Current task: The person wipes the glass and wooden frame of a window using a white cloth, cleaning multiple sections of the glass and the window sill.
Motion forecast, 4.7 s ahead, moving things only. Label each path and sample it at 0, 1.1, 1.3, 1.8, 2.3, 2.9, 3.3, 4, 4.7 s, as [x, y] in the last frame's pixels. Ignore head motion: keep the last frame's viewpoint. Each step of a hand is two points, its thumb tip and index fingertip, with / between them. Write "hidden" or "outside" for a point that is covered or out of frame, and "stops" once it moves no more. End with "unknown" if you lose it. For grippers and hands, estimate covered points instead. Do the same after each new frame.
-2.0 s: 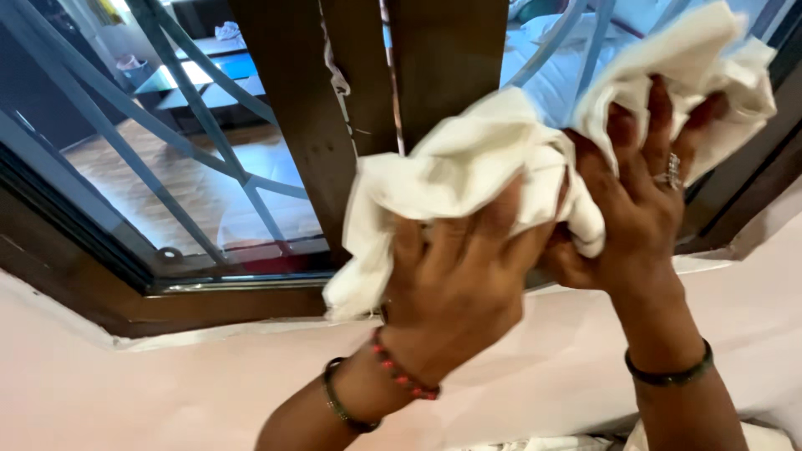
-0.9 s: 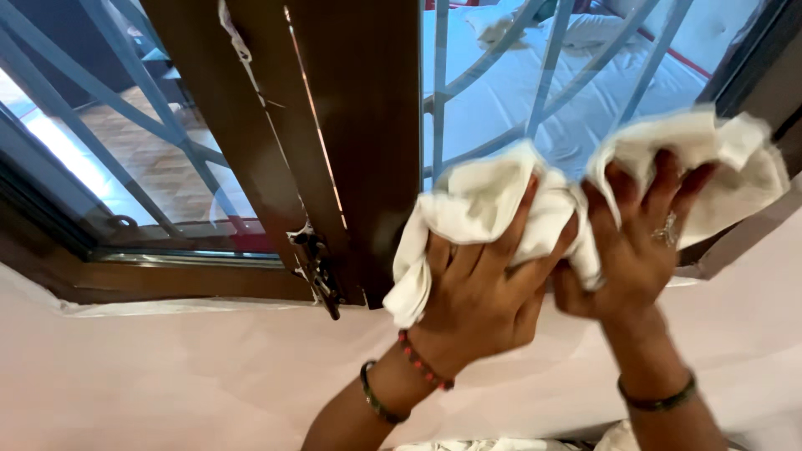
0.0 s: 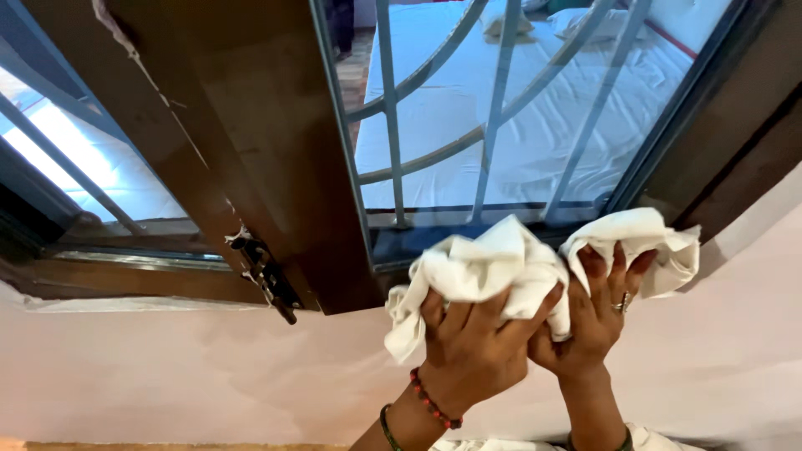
white cloth: [541, 269] [545, 264] [552, 246] [562, 281] [466, 315] [429, 329] [514, 328] [699, 174] [625, 290]
left hand: [529, 311]/[556, 284] [545, 311]/[581, 275] [575, 307]/[617, 269] [555, 321]/[593, 300] [422, 336]/[455, 322] [402, 346]/[405, 333] [457, 350]/[493, 342] [628, 229]/[705, 182] [580, 341]/[627, 310]
right hand: [542, 298]/[563, 259] [595, 293]/[620, 251] [584, 299]/[630, 263] [576, 306]/[606, 284] [487, 347]/[484, 315] [447, 352]/[449, 323] [522, 347]/[546, 314] [698, 207]/[783, 129] [624, 337]/[646, 292]

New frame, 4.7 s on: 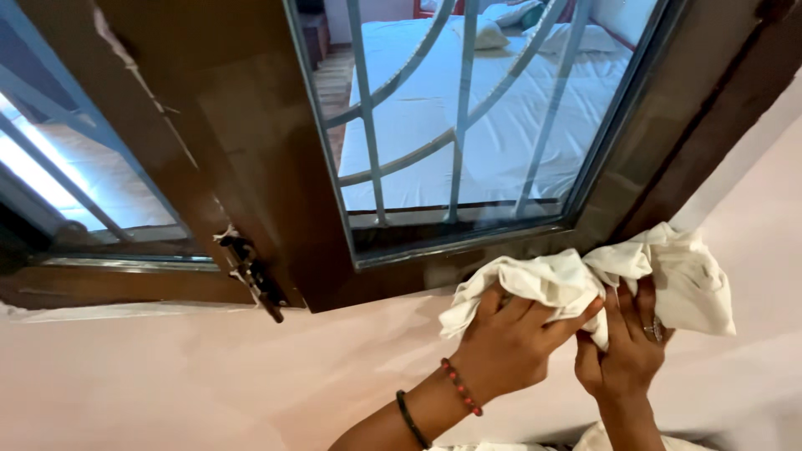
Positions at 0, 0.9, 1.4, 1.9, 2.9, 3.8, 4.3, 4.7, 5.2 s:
white cloth: [589, 282] [507, 306] [510, 304] [490, 309] [375, 344] [194, 331] [142, 328] [190, 333] [309, 340]
left hand: [551, 330]/[590, 299] [452, 322]/[443, 307] [507, 335]/[471, 308] [480, 339]/[447, 310] [352, 367]/[332, 348] [165, 362]/[147, 319] [112, 356]/[88, 317] [162, 363]/[136, 330] [303, 367]/[281, 342]
right hand: [590, 326]/[608, 283] [516, 332]/[540, 291] [500, 329]/[526, 284] [480, 336]/[505, 288] [366, 356]/[385, 324] [214, 363]/[216, 335] [164, 363]/[161, 327] [209, 369]/[208, 342] [323, 367]/[335, 345]

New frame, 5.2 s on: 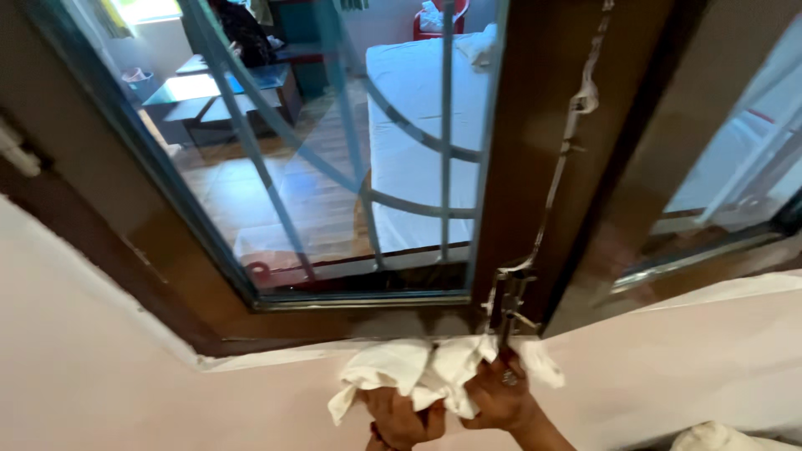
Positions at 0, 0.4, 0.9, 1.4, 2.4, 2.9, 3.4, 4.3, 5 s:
white cloth: [439, 372] [524, 359] [464, 372] [373, 375] [307, 329] [419, 369] [613, 343] [697, 321] [672, 331]
left hand: [439, 402]/[412, 377] [521, 380]/[485, 350] [464, 399]/[434, 373] [361, 407]/[332, 386] [279, 368]/[245, 339] [413, 396]/[390, 366] [597, 377]/[574, 343] [705, 343]/[680, 316] [672, 367]/[645, 340]
right hand: [457, 401]/[465, 376] [541, 377]/[539, 347] [483, 403]/[481, 366] [403, 418]/[384, 389] [323, 366]/[305, 338] [452, 391]/[445, 368] [611, 359]/[610, 340] [676, 324]/[674, 308] [686, 318]/[685, 304]

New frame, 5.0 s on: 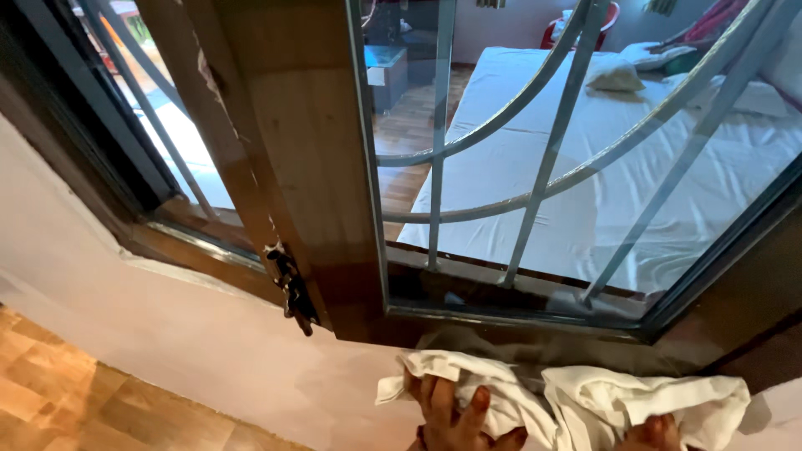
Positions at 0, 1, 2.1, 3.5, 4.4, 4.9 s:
white cloth: [558, 401] [481, 344] [704, 278] [540, 392] [355, 353] [304, 338]
left hand: [524, 430]/[489, 385] [453, 406]/[441, 400] [628, 310]/[698, 245] [502, 431]/[524, 393] [344, 367]/[336, 329] [290, 352]/[282, 314]
right hand: [602, 401]/[607, 386] [479, 379]/[543, 329] [658, 334]/[717, 289] [525, 415]/[560, 386] [364, 379]/[385, 349] [318, 375]/[334, 345]

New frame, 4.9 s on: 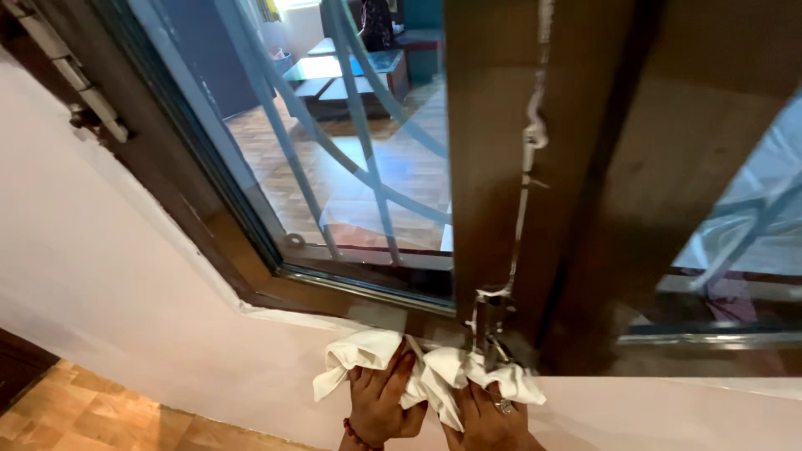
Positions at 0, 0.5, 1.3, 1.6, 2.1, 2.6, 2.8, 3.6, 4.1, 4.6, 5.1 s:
white cloth: [429, 373] [410, 369] [528, 395] [532, 393] [625, 394] [740, 403] [742, 406] [724, 400] [725, 391] [718, 395] [661, 414]
left hand: [422, 391]/[409, 352] [397, 385]/[385, 351] [533, 439]/[543, 414] [551, 427]/[556, 407] [655, 442]/[647, 393] outside/[732, 396] outside/[730, 400] outside/[772, 431] outside outside outside/[623, 405]
right hand: [446, 411]/[456, 376] [423, 407]/[436, 378] [575, 425]/[591, 404] [600, 433]/[598, 417] [686, 440]/[674, 422] outside/[796, 444] outside [748, 435]/[768, 392] [766, 408]/[797, 381] [762, 421]/[760, 403] [654, 441]/[680, 401]

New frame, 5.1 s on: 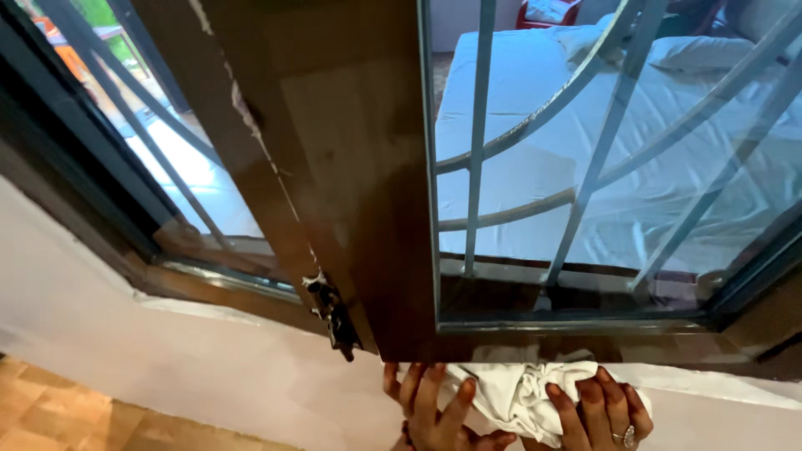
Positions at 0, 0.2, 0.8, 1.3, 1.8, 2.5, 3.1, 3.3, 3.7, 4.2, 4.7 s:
white cloth: [526, 392] [536, 393] [631, 390] [600, 381] [507, 281] [605, 236] outside outside [736, 348] [700, 390] [658, 370]
left hand: [510, 437]/[480, 383] [549, 431]/[553, 406] outside outside [492, 347]/[555, 328] [608, 313]/[680, 255] outside outside [712, 420]/[753, 380] outside/[719, 431] [673, 433]/[709, 387]
right hand: [526, 417]/[555, 380] [542, 412]/[561, 381] [650, 435]/[666, 409] [621, 425]/[617, 409] [550, 354]/[533, 286] [673, 305]/[693, 249] outside outside [732, 418]/[766, 381] [736, 450]/[732, 416] [677, 433]/[702, 380]

